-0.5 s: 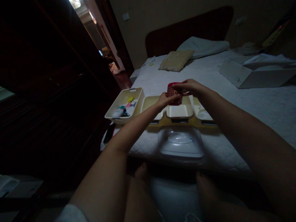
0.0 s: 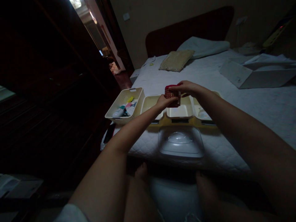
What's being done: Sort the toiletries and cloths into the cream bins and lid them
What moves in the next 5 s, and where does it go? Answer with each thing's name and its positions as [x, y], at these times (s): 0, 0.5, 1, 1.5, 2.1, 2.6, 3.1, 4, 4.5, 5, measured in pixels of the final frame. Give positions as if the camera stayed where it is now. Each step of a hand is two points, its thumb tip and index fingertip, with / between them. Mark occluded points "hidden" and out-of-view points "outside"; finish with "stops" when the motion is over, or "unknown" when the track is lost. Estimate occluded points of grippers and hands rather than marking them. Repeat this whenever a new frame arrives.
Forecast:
red checkered container with white label: [173, 96] [171, 93] [170, 89] [170, 89] [171, 90] [173, 87] [174, 89] [169, 92] stops
right hand: [168, 88]/[174, 90] [174, 83]/[176, 85] [173, 81]/[172, 86] [172, 83]/[172, 88] [172, 84]/[172, 88] [172, 81]/[172, 84] [170, 90]/[175, 82] [167, 93]/[169, 82] [172, 91]/[172, 92] [170, 94]/[170, 93]

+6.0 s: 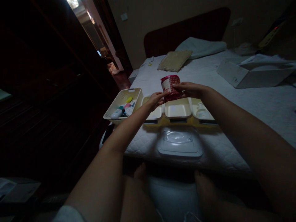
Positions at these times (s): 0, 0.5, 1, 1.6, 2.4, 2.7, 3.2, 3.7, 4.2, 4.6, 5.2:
red checkered container with white label: [172, 88] [175, 91] [176, 93] [175, 97] [181, 106] [180, 112] [181, 114] stops
left hand: [170, 92]/[168, 93] [172, 95]/[171, 96] [173, 97]/[173, 97] [174, 104]/[173, 101] [178, 117]/[173, 119] [178, 120]/[171, 119] [177, 122]/[172, 120] [160, 108]/[158, 107] [128, 108]/[127, 107] [118, 113]/[118, 113] [121, 109]/[121, 109]
right hand: [172, 85]/[171, 91] [177, 80]/[173, 86] unknown

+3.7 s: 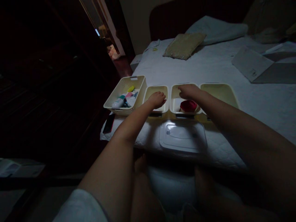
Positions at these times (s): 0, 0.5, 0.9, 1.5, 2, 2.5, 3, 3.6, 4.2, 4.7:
left hand: [166, 100]/[164, 99] [131, 98]/[129, 97] [120, 103]/[119, 103] [123, 99]/[122, 99] stops
right hand: [180, 94]/[179, 91] [147, 90]/[147, 88] [132, 97]/[132, 94] [129, 98]/[129, 97] [125, 97]/[127, 97] [127, 97]/[128, 97] [125, 93]/[127, 94] [129, 94]/[128, 95] unknown

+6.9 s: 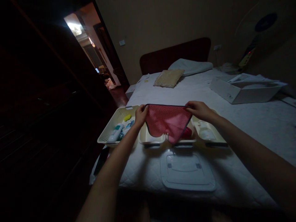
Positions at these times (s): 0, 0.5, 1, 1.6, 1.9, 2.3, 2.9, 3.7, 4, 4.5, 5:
pink cloth with gray trim: [169, 121] [172, 114] [173, 117] [172, 123] [172, 123] [170, 122] [166, 119] [180, 116] [179, 114] [172, 121] [173, 120]
left hand: [148, 106]/[148, 109] [147, 104]/[148, 106] [153, 105]/[152, 109] [171, 109]/[172, 111] [171, 111]/[174, 110] [171, 115]/[172, 108] [158, 109]/[161, 108] [173, 118]/[172, 114] [169, 118]/[169, 115] [164, 111]/[163, 112] [166, 114]/[164, 110]
right hand: [185, 109]/[184, 110] [192, 96]/[193, 98] [188, 99]/[191, 100] [170, 109]/[173, 110] [171, 108]/[172, 111] [175, 113]/[166, 111] [172, 110]/[175, 101] [181, 96]/[180, 94] [184, 94]/[183, 92] [174, 112]/[173, 114] [177, 108]/[176, 110]

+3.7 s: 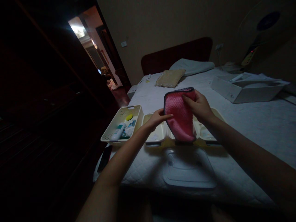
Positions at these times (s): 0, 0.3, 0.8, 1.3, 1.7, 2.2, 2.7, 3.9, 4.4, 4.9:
pink cloth with gray trim: [180, 114] [179, 112] [173, 119] [175, 118] [174, 117] [173, 115] [172, 115] [177, 121] [169, 118] [168, 120]
left hand: [174, 116]/[173, 112] [170, 116]/[170, 113] [165, 109]/[165, 110] [167, 112]/[165, 109] [166, 112]/[164, 108] [162, 115]/[163, 112] [158, 115]/[160, 115] [170, 114]/[168, 109] [166, 111]/[164, 110] [164, 113]/[162, 111]
right hand: [181, 95]/[180, 93] [184, 92]/[183, 91] [175, 110]/[174, 112] [178, 106]/[177, 108] [178, 109]/[176, 106] [181, 112]/[179, 108] [178, 112]/[180, 113] [174, 113]/[173, 106] [177, 108]/[179, 107] [175, 114]/[176, 112]

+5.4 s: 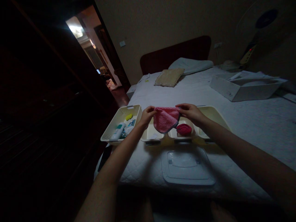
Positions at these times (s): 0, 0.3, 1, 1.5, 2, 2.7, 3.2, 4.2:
pink cloth with gray trim: [166, 119] [165, 118] [166, 121] [173, 120] [172, 116] [173, 121] [174, 120] [171, 122]
left hand: [157, 112]/[156, 110] [157, 111]/[156, 109] [159, 113]/[158, 112] [169, 113]/[168, 114] [173, 116]/[173, 113] [170, 118]/[173, 115] [163, 114]/[163, 111] [171, 112]/[169, 111]
right hand: [175, 111]/[176, 107] [174, 113]/[174, 109] [172, 114]/[170, 113] [172, 109]/[172, 105] [174, 109]/[173, 104] [175, 114]/[173, 113] [181, 109]/[180, 109] [171, 110]/[169, 108]

